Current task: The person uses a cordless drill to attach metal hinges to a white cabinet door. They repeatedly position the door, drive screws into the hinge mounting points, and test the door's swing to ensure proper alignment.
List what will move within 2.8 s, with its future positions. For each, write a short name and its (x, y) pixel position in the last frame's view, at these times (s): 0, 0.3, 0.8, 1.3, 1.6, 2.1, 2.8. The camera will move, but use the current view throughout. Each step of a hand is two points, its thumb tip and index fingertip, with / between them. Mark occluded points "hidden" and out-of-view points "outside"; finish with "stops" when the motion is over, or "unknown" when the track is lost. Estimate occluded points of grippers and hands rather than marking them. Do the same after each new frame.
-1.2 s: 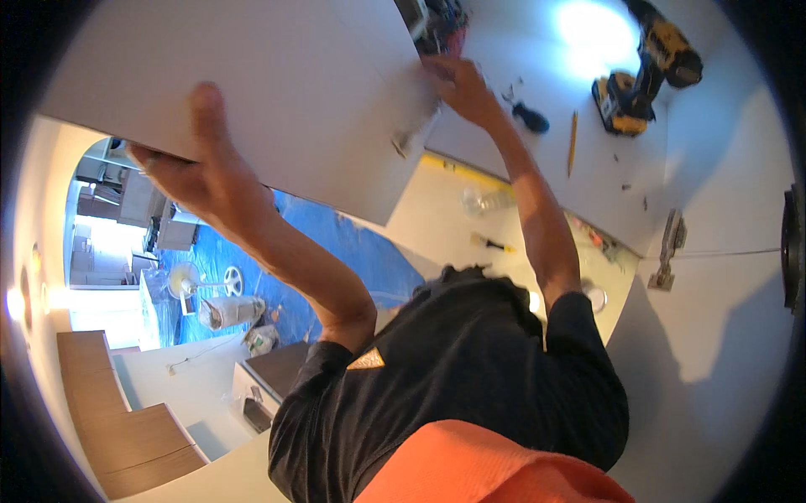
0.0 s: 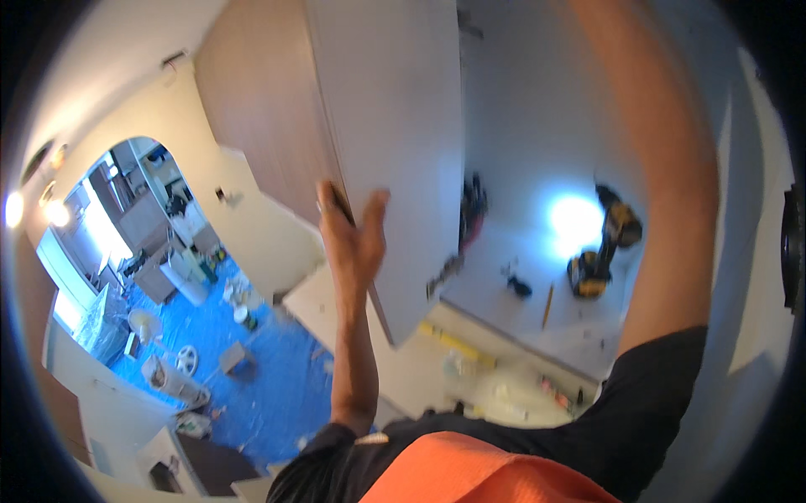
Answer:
white cabinet door with metal hinges: (390, 126) (400, 229) (401, 243) (392, 237) (397, 231) stops
left hand: (379, 191)/(351, 182) (382, 190)/(323, 166) (378, 191)/(317, 165) (378, 189)/(321, 164) (355, 176)/(286, 159) (359, 254)/(272, 212) (531, 311)/(533, 302)

